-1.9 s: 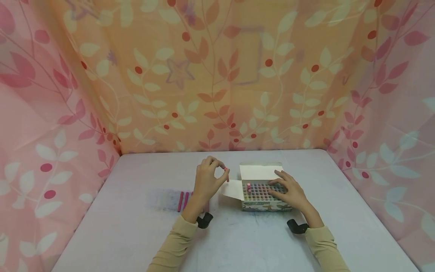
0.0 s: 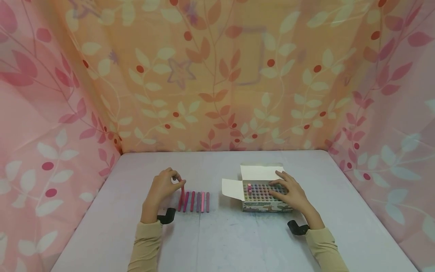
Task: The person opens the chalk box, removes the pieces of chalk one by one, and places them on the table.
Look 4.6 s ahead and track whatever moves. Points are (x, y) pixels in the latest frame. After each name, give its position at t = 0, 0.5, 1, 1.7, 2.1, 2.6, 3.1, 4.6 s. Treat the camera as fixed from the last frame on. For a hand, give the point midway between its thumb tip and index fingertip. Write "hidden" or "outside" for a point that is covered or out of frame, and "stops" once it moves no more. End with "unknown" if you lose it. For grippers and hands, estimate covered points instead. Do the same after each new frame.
red-orange chalk stick: (183, 192) (176, 200) stops
left hand: (181, 184) (175, 192) (175, 191) (176, 193) (176, 190) (183, 187) (196, 185) (248, 186)

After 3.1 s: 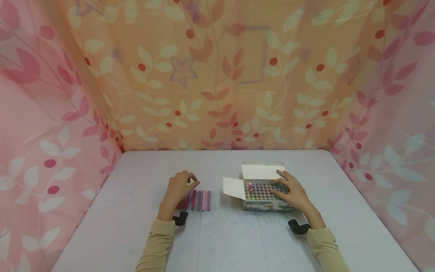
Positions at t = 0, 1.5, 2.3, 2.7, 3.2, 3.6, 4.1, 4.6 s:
light pink chalk stick: (250, 184) (251, 183) (251, 182) (250, 181) (245, 175) (233, 174) (219, 176) (203, 178)
left hand: (197, 184) (249, 185) (250, 182) (250, 178) (243, 172) (232, 170) (216, 170) (201, 172)

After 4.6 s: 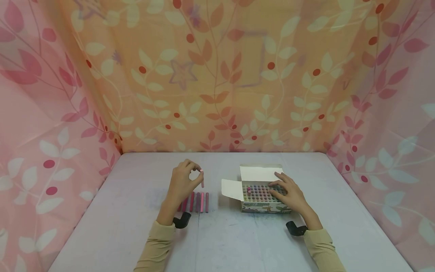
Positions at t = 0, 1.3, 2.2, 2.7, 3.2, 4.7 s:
light pink chalk stick: (202, 179) (178, 189) (172, 199) stops
left hand: (200, 173) (175, 184) (170, 190) (171, 193) (171, 193) (227, 186)

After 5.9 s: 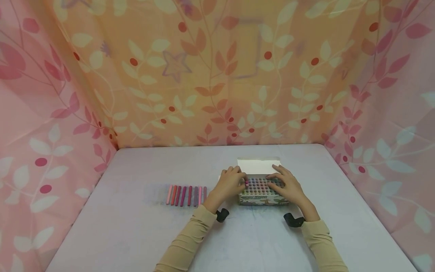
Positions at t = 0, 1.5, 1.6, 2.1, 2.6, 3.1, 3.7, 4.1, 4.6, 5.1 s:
magenta chalk stick: (247, 182) (232, 174) (228, 174) (210, 177) (198, 179) (185, 181) (171, 186) (162, 196) stops
left hand: (245, 183) (230, 171) (227, 171) (209, 172) (196, 175) (184, 177) (170, 181) (162, 189) stops

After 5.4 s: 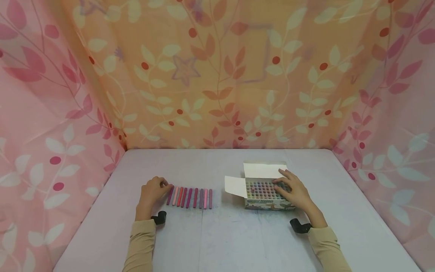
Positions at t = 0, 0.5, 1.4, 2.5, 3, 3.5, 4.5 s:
dusty mauve chalk stick: hidden hidden hidden (252, 187) (252, 185) (253, 184) (222, 179)
left hand: (168, 188) (184, 183) (230, 181) (254, 191) (254, 189) (253, 182) (220, 176)

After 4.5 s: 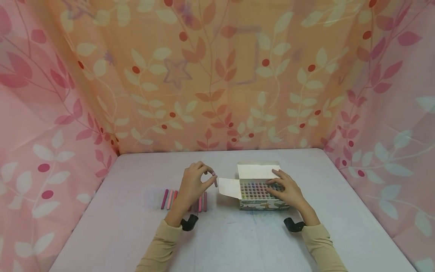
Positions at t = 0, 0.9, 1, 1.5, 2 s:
dusty mauve chalk stick: (215, 181) (184, 183) (179, 184) (160, 193) (158, 200)
left hand: (214, 177) (181, 178) (177, 178) (157, 185) (157, 191)

